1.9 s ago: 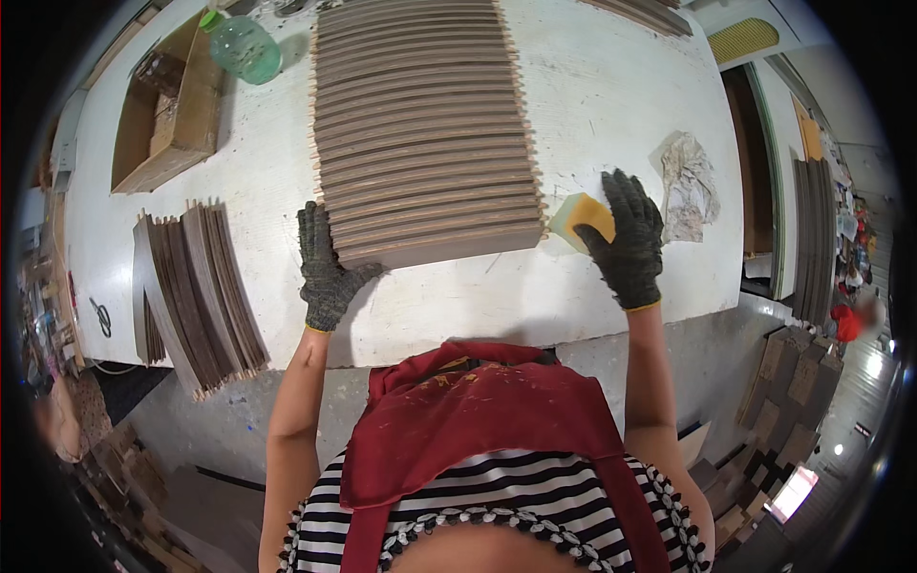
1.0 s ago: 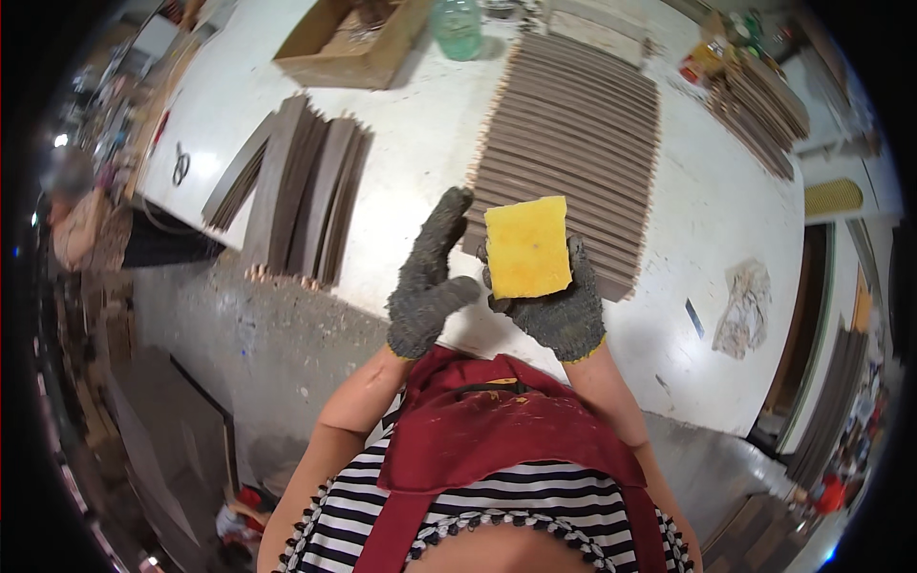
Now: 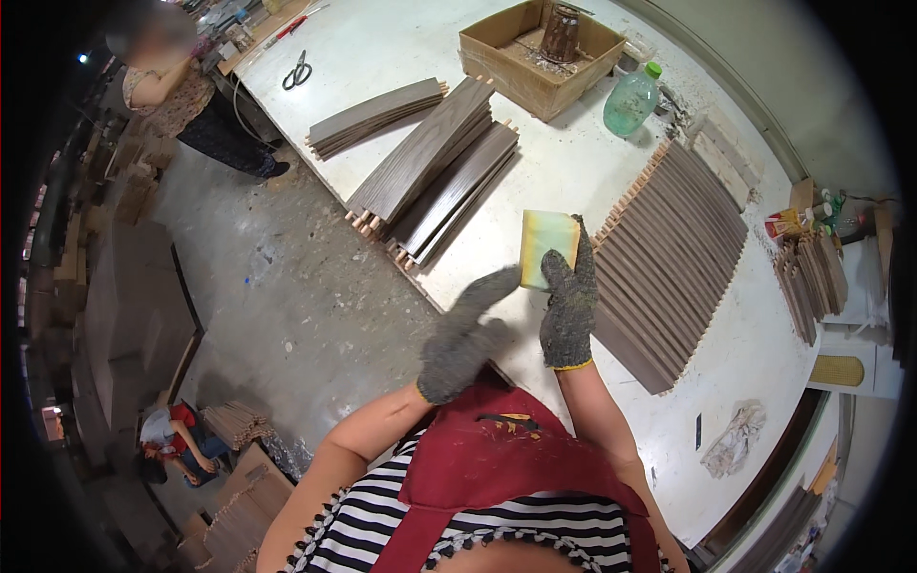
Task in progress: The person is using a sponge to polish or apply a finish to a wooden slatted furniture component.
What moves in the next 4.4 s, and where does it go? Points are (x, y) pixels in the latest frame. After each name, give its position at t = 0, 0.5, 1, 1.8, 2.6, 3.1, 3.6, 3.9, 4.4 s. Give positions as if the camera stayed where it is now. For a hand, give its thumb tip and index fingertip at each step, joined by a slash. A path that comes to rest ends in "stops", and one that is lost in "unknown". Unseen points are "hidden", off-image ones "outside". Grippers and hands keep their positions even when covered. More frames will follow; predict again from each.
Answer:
yellow and pale green sponge: (549, 249) (558, 229) (577, 221) (514, 257) (506, 284) (510, 282) (526, 291) (543, 282) (531, 315)
left hand: (504, 315)/(496, 256) (478, 297)/(489, 244) (455, 268)/(506, 240) (527, 289)/(486, 208) (516, 269)/(508, 238) (459, 240)/(466, 213) (456, 248)/(474, 228) (521, 317)/(509, 253) (511, 337)/(518, 294)
right hand: (542, 255)/(569, 223) (541, 249)/(582, 208) (546, 241)/(596, 197) (555, 254)/(512, 243) (483, 322)/(498, 272) (524, 285)/(498, 269) (545, 287)/(523, 265) (536, 301)/(566, 251) (528, 333)/(565, 299)

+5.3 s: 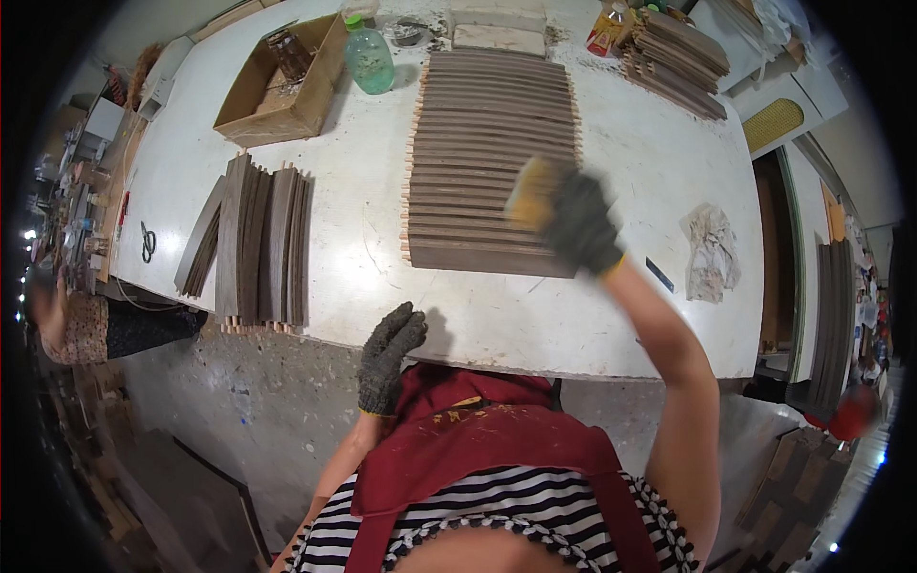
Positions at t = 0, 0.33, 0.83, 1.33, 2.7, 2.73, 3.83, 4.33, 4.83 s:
yellow and pale green sponge: (534, 195) (447, 307) (478, 268) (493, 240) (511, 284) (510, 283) (464, 266) (508, 212) (487, 271)
left hand: (408, 334)/(407, 311) (406, 322)/(402, 303) (401, 304)/(397, 292) (435, 290)/(403, 246) (505, 308)/(472, 252) (503, 309)/(471, 254) (396, 320)/(393, 302) (410, 309)/(401, 288) (423, 297)/(393, 273)
right hand: (523, 204)/(537, 176) (477, 316)/(453, 300) (495, 258)/(477, 224) (532, 214)/(495, 215) (534, 268)/(496, 264) (533, 269)/(497, 265) (474, 283)/(473, 230) (540, 186)/(508, 190) (490, 287)/(473, 251)

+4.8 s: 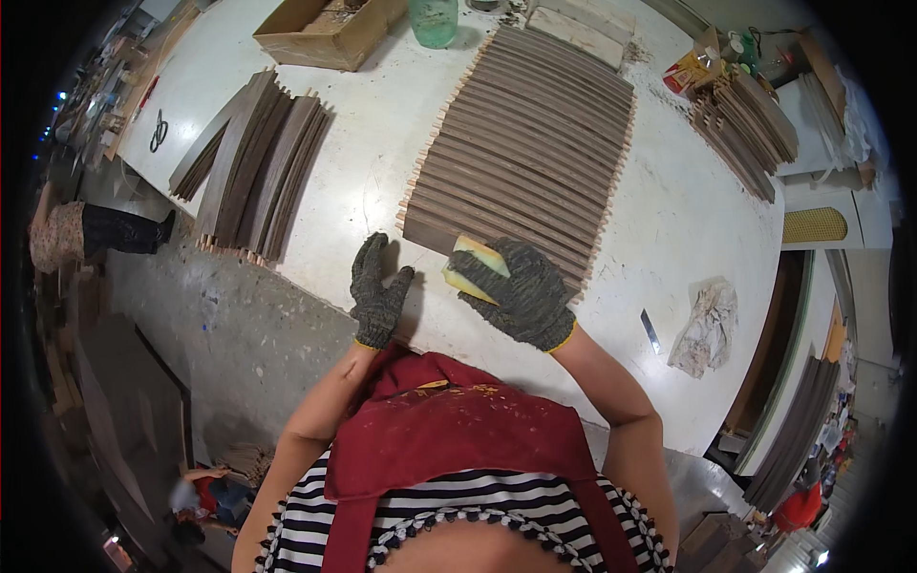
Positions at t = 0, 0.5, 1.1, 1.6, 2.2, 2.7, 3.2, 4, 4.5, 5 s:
yellow and pale green sponge: (477, 271) (561, 197) (475, 253) (473, 261) (478, 261) (504, 234) (640, 173) (603, 219) (469, 267) (400, 281)
left hand: (406, 269)/(384, 236) (407, 265)/(380, 226) (479, 253)/(463, 206) (437, 229)/(452, 213) (428, 245)/(446, 219) (435, 249)/(402, 204) (441, 247)/(417, 198) (433, 244)/(395, 199) (472, 293)/(450, 206) (383, 253)/(385, 239)
right hand: (475, 287)/(469, 246) (606, 189)/(572, 177) (514, 227)/(469, 219) (512, 234)/(471, 225) (483, 264)/(496, 213) (497, 256)/(501, 206) (616, 179)/(653, 151) (620, 223)/(625, 200) (513, 248)/(471, 241) (436, 260)/(412, 253)

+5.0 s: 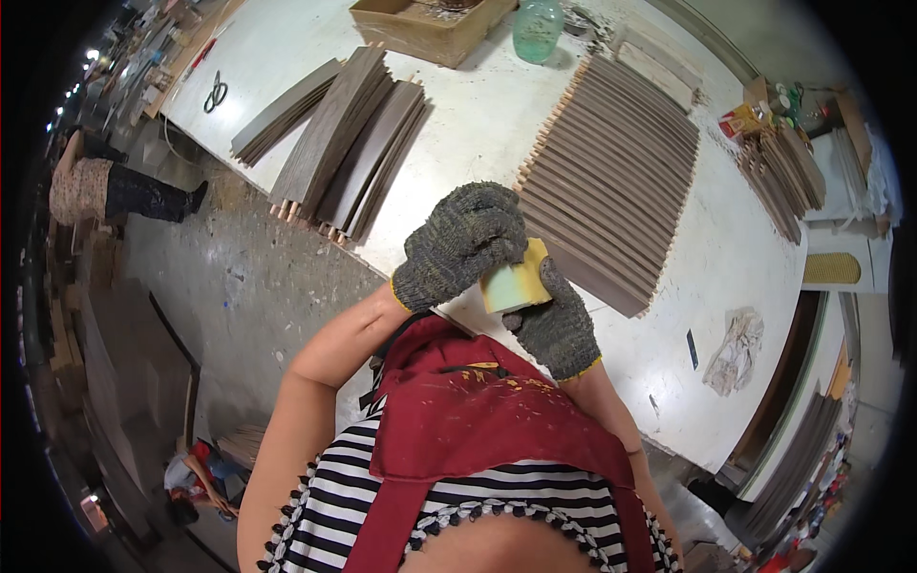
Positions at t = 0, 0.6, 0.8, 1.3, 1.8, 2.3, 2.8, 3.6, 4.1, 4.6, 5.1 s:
yellow and pale green sponge: (516, 278) (501, 225) (491, 212) (437, 188) (412, 211) (407, 223) (401, 237) (465, 237) (695, 287) stops
left hand: (509, 249)/(514, 236) (448, 244)/(426, 190) (491, 286)/(452, 194) (470, 220)/(428, 170) (443, 251)/(421, 197) (427, 252)/(410, 213) (420, 266)/(403, 226) (443, 282)/(419, 208) (304, 257)/(317, 259) (315, 236)/(321, 233) (335, 230)/(339, 229)
right hand: (550, 263)/(520, 254) (537, 222)/(494, 220) (532, 215)/(489, 209) (477, 223)/(483, 188) (465, 162)/(467, 136) (404, 187)/(418, 159) (436, 202)/(443, 182) (460, 274)/(492, 215) (687, 283)/(699, 265) (726, 271)/(744, 258) (420, 209)/(416, 196)

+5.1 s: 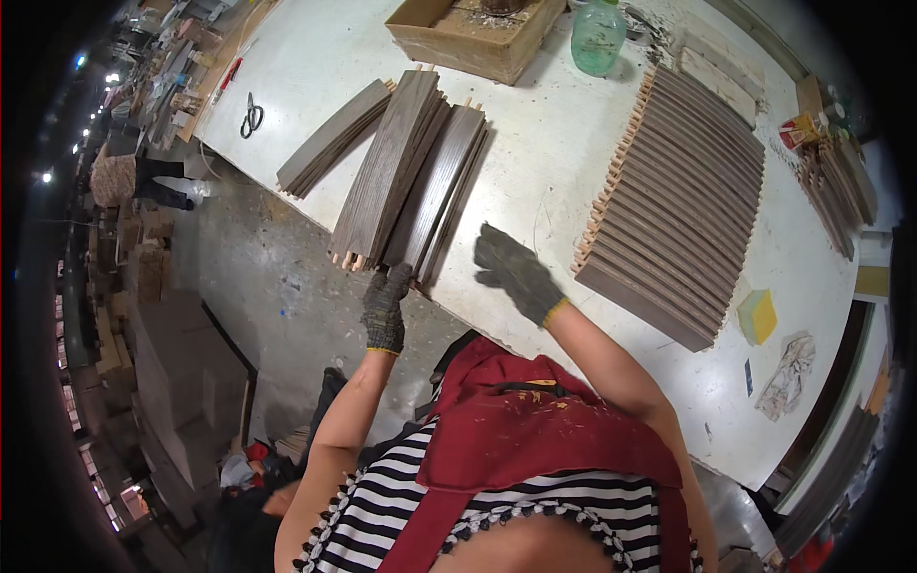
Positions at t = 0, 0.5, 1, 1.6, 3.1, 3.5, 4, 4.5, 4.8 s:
thick bundle of brown wooden slats: (437, 193) (460, 199) (477, 228) (587, 341) (627, 331) (624, 330) (621, 328) (635, 324) (635, 324)
left hand: (400, 267)/(403, 263) (433, 281)/(430, 263) (459, 307)/(469, 308) (493, 327)/(465, 263) (566, 320)/(567, 240) (564, 320)/(566, 237) (565, 319)/(571, 231) (473, 274)/(457, 241) (394, 246)/(348, 209)
right hand: (490, 249)/(484, 230) (457, 235)/(460, 221) (467, 269)/(501, 248) (607, 381)/(624, 339) (651, 371)/(708, 343) (668, 359)/(714, 332) (685, 342)/(714, 319) (726, 339)/(738, 322) (706, 337)/(725, 315)

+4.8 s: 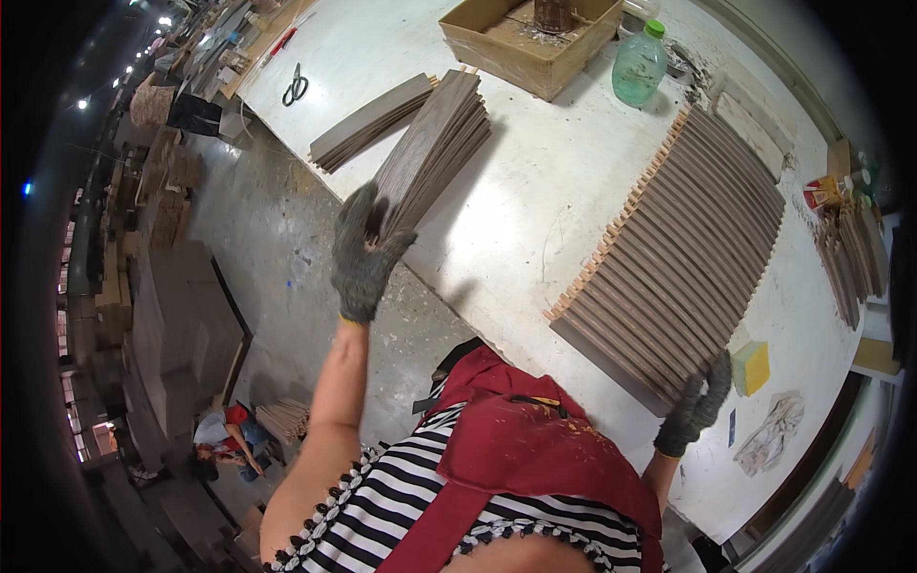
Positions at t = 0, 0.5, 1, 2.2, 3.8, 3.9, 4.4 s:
thin bundle of brown wooden slats: (420, 146) (424, 135) (415, 130) (580, 365) (604, 370) (608, 378) (608, 378)
left hand: (408, 232)/(372, 189) (413, 197)/(398, 131) (405, 188)/(377, 126) (527, 351)/(539, 306) (560, 363)/(571, 285) (559, 330)/(557, 265) (537, 232)/(525, 195)
right hand: (696, 377)/(718, 359) (615, 378)/(635, 358) (613, 377)/(628, 359) (589, 400)/(608, 370) (619, 359)/(656, 323) (648, 312)/(682, 270) (536, 80)/(544, 58)

